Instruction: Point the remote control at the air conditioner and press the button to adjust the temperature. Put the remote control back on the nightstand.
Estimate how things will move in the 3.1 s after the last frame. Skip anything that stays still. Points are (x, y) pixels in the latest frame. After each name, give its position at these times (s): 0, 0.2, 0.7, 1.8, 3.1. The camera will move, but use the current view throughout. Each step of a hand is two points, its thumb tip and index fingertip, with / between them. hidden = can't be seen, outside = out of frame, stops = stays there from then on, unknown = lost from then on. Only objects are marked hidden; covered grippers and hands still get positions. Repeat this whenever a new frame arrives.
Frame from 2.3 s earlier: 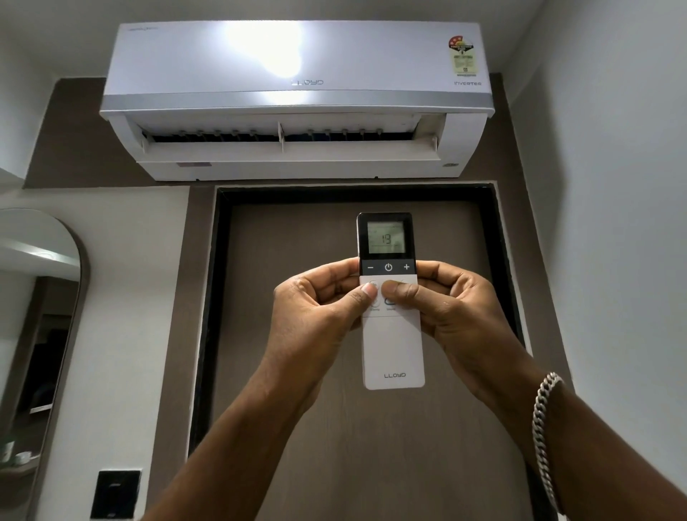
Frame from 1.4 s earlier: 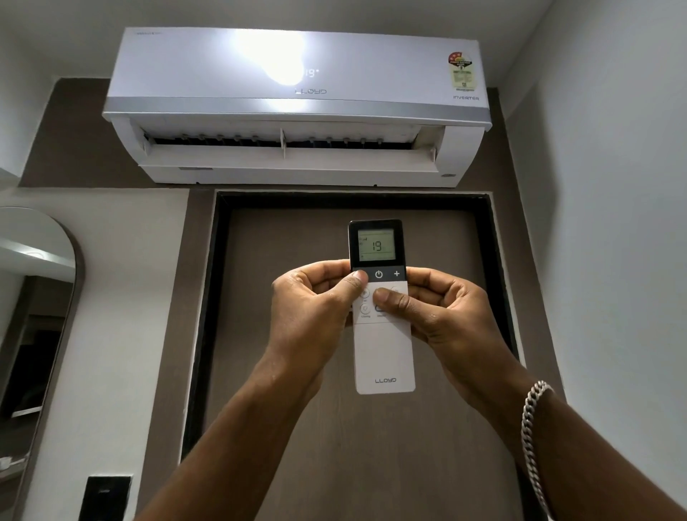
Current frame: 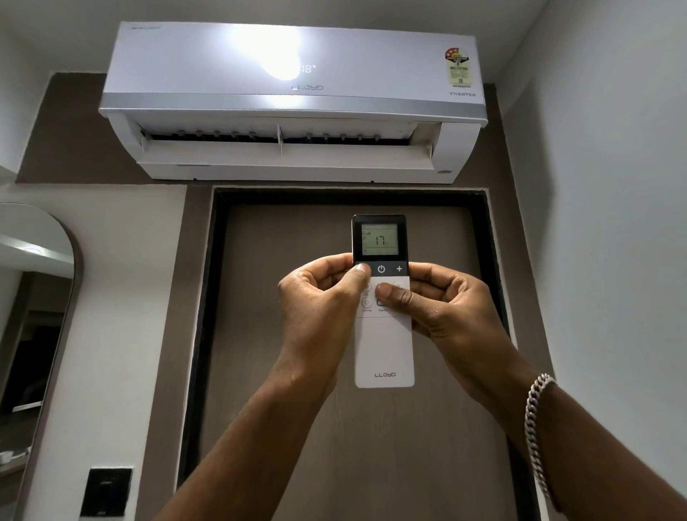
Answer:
white air conditioner remote: (382, 300) (382, 301) (375, 300) (447, 494) hidden
left hand: (363, 266)/(364, 259) (364, 266)/(366, 262) (357, 266)/(362, 262) (431, 478)/(437, 463) unknown
right hand: (393, 296)/(390, 269) (393, 297)/(389, 270) (388, 300)/(384, 269) (461, 512)/(462, 480) unknown

